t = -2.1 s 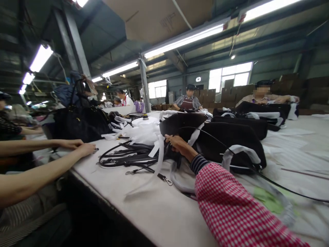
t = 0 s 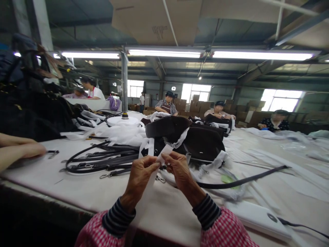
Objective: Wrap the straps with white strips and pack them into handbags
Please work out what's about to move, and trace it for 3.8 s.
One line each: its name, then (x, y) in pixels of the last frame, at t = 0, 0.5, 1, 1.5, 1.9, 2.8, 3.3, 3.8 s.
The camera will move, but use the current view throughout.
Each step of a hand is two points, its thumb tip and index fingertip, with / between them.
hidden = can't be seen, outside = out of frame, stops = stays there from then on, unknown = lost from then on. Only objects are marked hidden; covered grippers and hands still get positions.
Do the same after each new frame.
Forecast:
left hand: (162, 162)/(162, 161) (166, 160)/(165, 163) (166, 162)/(164, 166) (165, 164)/(162, 168) (165, 164)/(161, 168) (165, 165)/(163, 166) (165, 167)/(163, 168) (166, 167)/(163, 170)
right hand: (162, 154)/(162, 159) (167, 153)/(166, 155) (168, 152)/(170, 155) (169, 152)/(169, 154) (169, 153)/(169, 156) (166, 155)/(166, 156) (167, 155)/(167, 155) (168, 153)/(169, 156)

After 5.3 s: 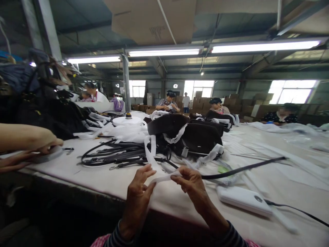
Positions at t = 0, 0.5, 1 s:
white wrapping strip: (161, 178) (181, 200) (213, 236)
right hand: (173, 175)/(176, 180) (213, 213)/(212, 215) (207, 174)/(207, 181)

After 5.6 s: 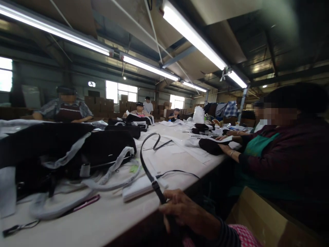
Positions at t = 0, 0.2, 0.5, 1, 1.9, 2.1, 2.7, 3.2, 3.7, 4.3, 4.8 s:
black strap with metal clasps: (153, 182) (161, 176) (152, 160) (141, 159) (142, 158) (142, 159) (143, 161) (136, 164) (132, 170) (136, 185) (127, 215)
right hand: (160, 211)/(159, 212) (162, 192)/(163, 196) (147, 164)/(154, 169) (136, 162)/(142, 165) (138, 161)/(144, 165) (137, 162)/(144, 166) (139, 167)/(144, 170) (128, 181)/(133, 178) (120, 194)/(124, 190) (123, 214)/(126, 210) (125, 221)/(116, 223)

